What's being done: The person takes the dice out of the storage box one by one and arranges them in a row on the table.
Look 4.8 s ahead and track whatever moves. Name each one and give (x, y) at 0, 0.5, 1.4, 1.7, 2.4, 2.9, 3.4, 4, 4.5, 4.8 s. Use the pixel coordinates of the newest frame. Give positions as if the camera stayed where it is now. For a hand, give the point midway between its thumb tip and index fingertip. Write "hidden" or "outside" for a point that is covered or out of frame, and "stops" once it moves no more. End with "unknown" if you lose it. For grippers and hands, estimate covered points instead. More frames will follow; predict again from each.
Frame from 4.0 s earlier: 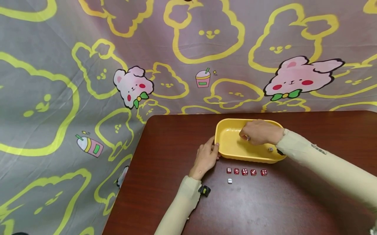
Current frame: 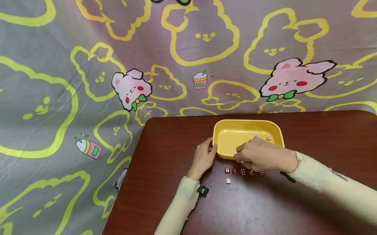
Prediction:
small white die: (243, 161) (238, 172) (238, 180) stops
right hand: (246, 165) (239, 175) (238, 183) (238, 185) (238, 184) (237, 184) (236, 183) (242, 172) (248, 158) (250, 152)

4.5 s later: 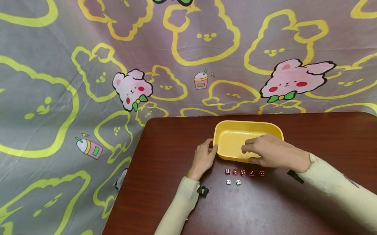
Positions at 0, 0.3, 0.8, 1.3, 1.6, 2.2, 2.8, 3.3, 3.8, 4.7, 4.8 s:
right hand: (248, 159) (251, 152) (255, 143) (255, 140) (256, 138) (255, 136) (252, 136) (253, 136) (257, 136) (254, 136) (254, 136)

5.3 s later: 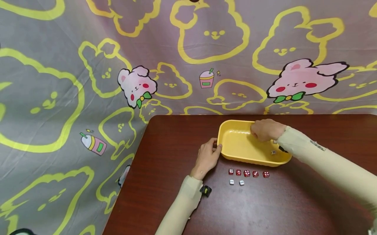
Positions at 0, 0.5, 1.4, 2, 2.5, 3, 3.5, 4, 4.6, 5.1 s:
small white die: hidden (257, 136) (258, 135) (259, 137) (258, 143) (255, 153) (254, 161) (253, 167) (253, 173) (252, 179)
right hand: (261, 137) (261, 138) (258, 138) (258, 141) (257, 147) (256, 156) (256, 164) (254, 171) (253, 177) (252, 181)

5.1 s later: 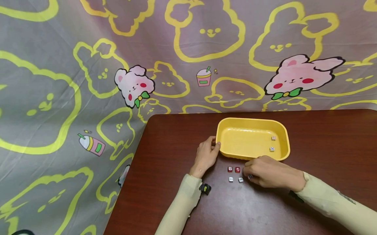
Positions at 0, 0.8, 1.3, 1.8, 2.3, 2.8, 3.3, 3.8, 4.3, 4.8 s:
right hand: (250, 179) (249, 183) (249, 183) (249, 184) (249, 183) (250, 179) (250, 172) (252, 164) (251, 158) (254, 151)

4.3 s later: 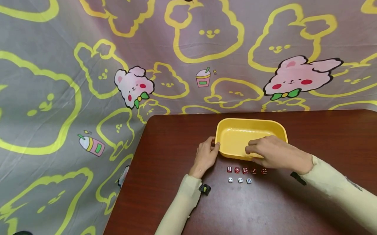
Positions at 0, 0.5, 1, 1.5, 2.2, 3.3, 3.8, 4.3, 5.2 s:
right hand: (251, 159) (253, 151) (254, 144) (255, 140) (258, 138) (265, 132) (264, 134) stops

